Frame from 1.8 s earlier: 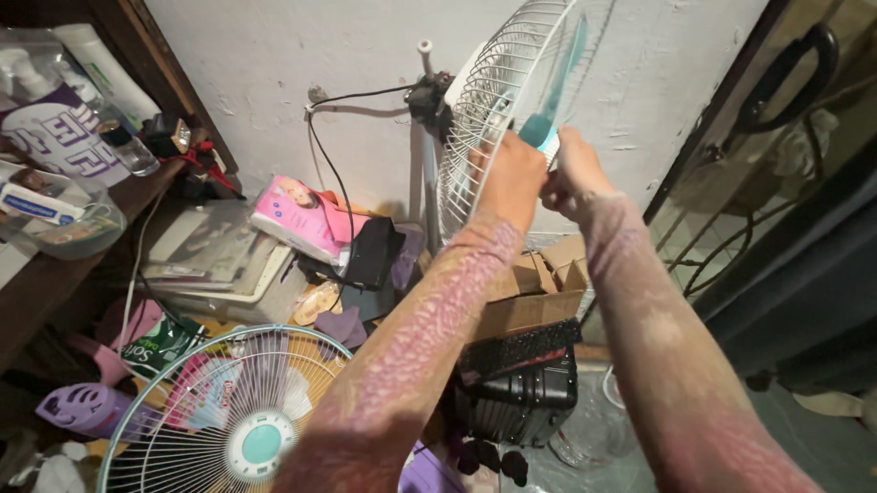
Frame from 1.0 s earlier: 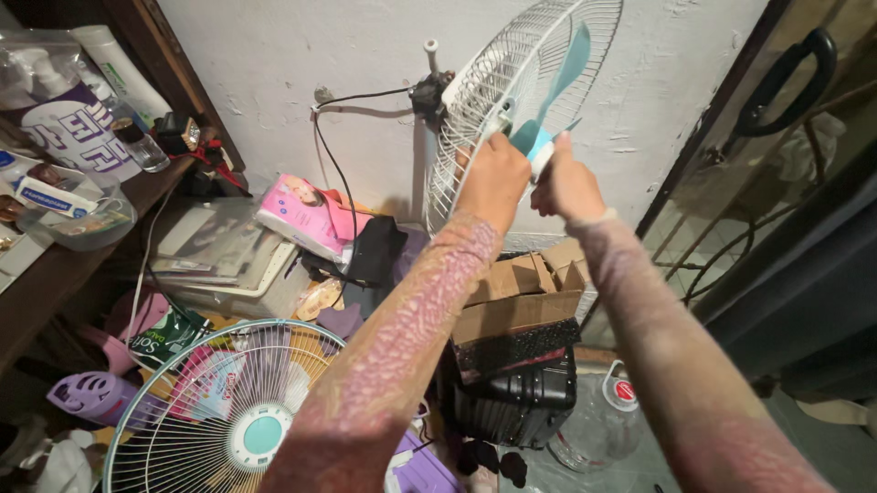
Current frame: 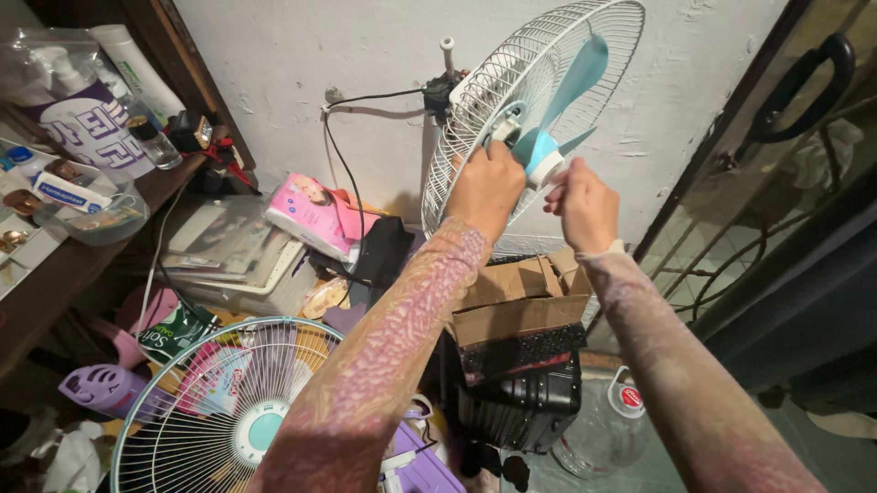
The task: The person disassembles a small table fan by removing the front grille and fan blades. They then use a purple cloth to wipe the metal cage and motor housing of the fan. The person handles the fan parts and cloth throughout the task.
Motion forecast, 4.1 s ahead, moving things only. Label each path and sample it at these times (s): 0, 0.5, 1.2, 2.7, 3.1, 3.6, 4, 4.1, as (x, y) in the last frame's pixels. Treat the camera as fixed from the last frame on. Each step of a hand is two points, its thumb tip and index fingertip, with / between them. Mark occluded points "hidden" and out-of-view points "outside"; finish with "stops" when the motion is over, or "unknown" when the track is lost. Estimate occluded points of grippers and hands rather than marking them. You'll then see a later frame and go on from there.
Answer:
white round blade locking cap: (547, 168) (544, 169) (542, 168) (538, 175) stops
right hand: (563, 171)/(563, 168) (554, 174)/(571, 154) (552, 165)/(554, 167) (533, 179)/(566, 160) (526, 180)/(551, 166) (513, 198)/(558, 165) (524, 179)/(549, 170) (534, 173)/(547, 173)

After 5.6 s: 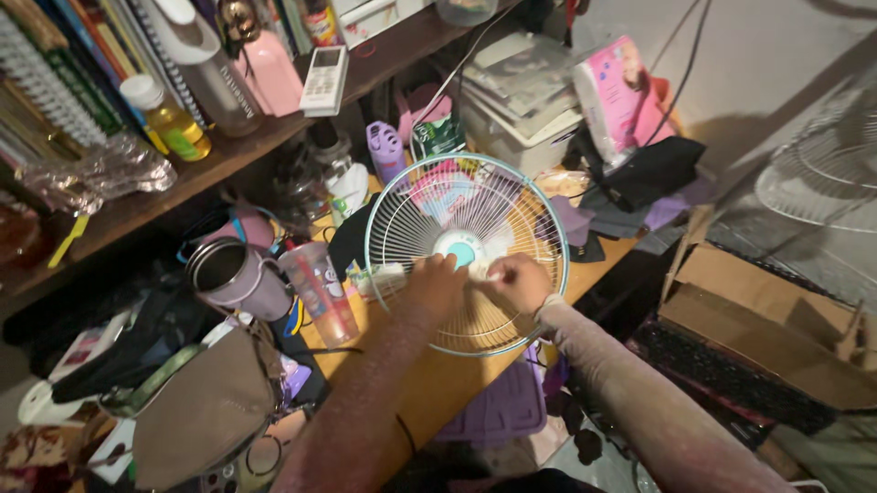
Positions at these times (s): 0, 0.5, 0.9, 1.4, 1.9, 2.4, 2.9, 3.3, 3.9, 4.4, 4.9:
white round blade locking cap: (495, 273) (477, 252) (506, 256) (521, 301) stops
light blue three-blade fan propeller: hidden hidden hidden hidden hidden hidden hidden (535, 453) (625, 363) (577, 211) (546, 162)
left hand: (460, 287)/(461, 277) (460, 288)/(456, 264) (480, 268)/(484, 258) (568, 335)/(566, 329) (571, 388)/(569, 385) (550, 387)/(549, 382) (528, 391)/(526, 388) (525, 411)/(526, 407) (577, 337)/(601, 305) (482, 223)/(489, 166) (437, 185)/(424, 153)
right hand: (484, 287)/(494, 276) (480, 262)/(484, 233) (504, 254)/(504, 240) (571, 340)/(566, 357) (540, 393)/(541, 403) (521, 424)/(523, 428) (527, 437)/(527, 437) (554, 454)/(552, 450) (707, 377)/(680, 352) (689, 285)/(649, 242) (569, 278)/(570, 277)

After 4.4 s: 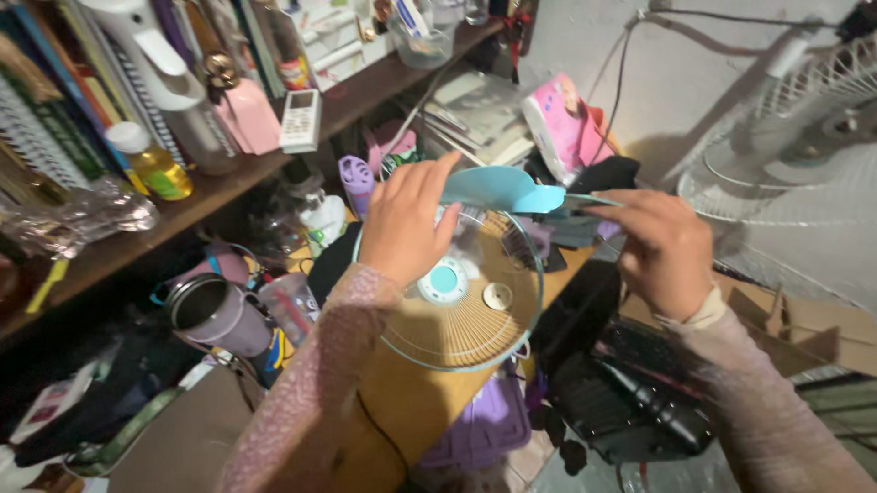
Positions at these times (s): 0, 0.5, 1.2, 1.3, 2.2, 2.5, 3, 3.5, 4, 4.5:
light blue three-blade fan propeller: (534, 197) (511, 165) (454, 230) (454, 234) (467, 292) (451, 297) stops
left hand: (455, 212)/(457, 160) (409, 189)/(393, 164) (395, 248)/(382, 218) (393, 257)/(380, 227) (441, 283)/(441, 234) (538, 251)/(555, 213) outside outside outside (585, 214)/(594, 167)
right hand: (632, 242)/(596, 209) (536, 252)/(536, 251) (487, 294)/(474, 270) (481, 304)/(469, 270) (499, 310)/(499, 267) (594, 261)/(598, 233) outside outside outside (620, 269)/(616, 261)

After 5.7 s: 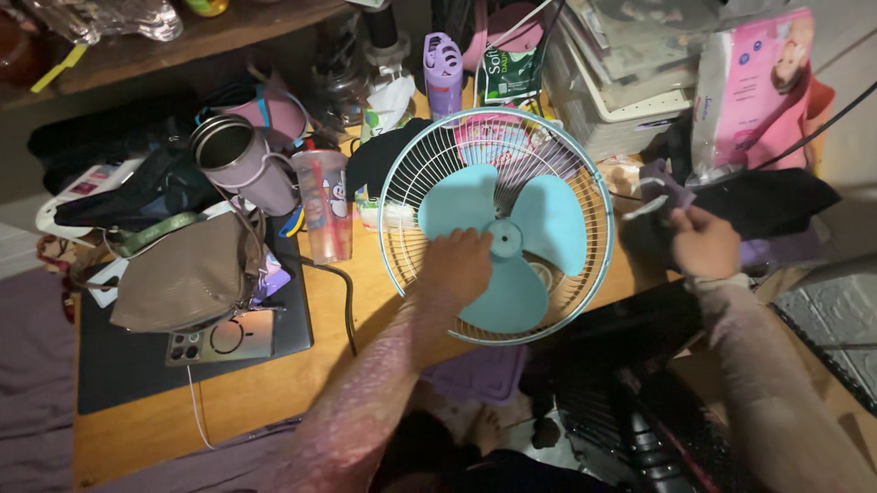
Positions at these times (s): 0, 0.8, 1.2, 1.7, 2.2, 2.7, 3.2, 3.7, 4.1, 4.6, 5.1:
purple cloth: (665, 192) (612, 204) (714, 200) hidden hidden hidden hidden hidden hidden hidden hidden
left hand: (481, 259)/(483, 244) (484, 203)/(474, 196) (635, 188)/(665, 147) unknown
right hand: (678, 214)/(681, 214) (644, 192)/(636, 199) (781, 197)/(800, 162) unknown

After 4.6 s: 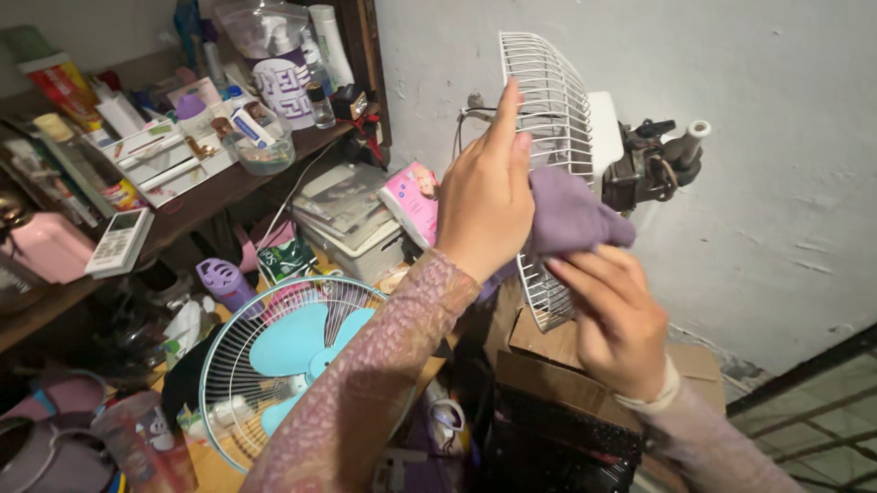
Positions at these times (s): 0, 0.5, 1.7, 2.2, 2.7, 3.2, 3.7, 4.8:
purple cloth: (573, 216) (592, 85) (565, 80) (589, 185) (565, 65) (613, 107) (691, 67) (613, 99)
fan head with white rear cage and motor: (559, 171) (535, 187) (524, 201) (535, 182) (523, 200) (527, 192) stops
left hand: (525, 141)/(511, 75) (561, 162)/(528, 99) (541, 152)/(516, 96) (540, 149)/(510, 85) (557, 125)/(502, 82) (585, 132)/(508, 79) (579, 134)/(519, 83) (591, 128)/(524, 74)
right hand: (577, 293)/(557, 264) (608, 129)/(601, 99) (590, 149)/(594, 91) (625, 272)/(587, 253) (593, 96)/(586, 79) (618, 163)/(616, 137) (750, 115)/(741, 80) (657, 74)/(618, 44)

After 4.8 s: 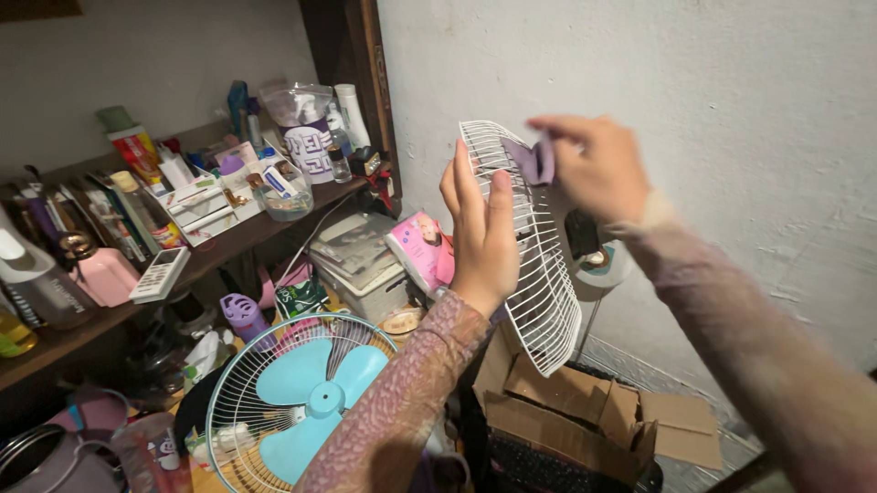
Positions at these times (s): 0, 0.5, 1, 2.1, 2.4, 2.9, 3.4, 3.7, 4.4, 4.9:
purple cloth: (532, 159) (543, 194) (556, 136) (558, 206) (518, 130) (529, 174) (505, 147) (562, 198) (554, 117) (574, 212)
left hand: (498, 179)/(459, 142) (484, 184)/(453, 147) (488, 175)/(456, 147) (471, 186)/(455, 147) (505, 218)/(461, 158) (542, 250)/(472, 188) (584, 281)/(568, 180) (548, 254)/(563, 182) (512, 235)/(496, 163) (514, 236)/(492, 167)
right hand: (559, 141)/(531, 121) (510, 231)/(485, 202) (560, 138)/(569, 112) (586, 204)/(571, 202) (537, 122)/(531, 111) (506, 240)/(488, 221) (556, 164)/(544, 142) (573, 247)/(561, 216) (591, 134)/(579, 114) (561, 264)/(546, 222)

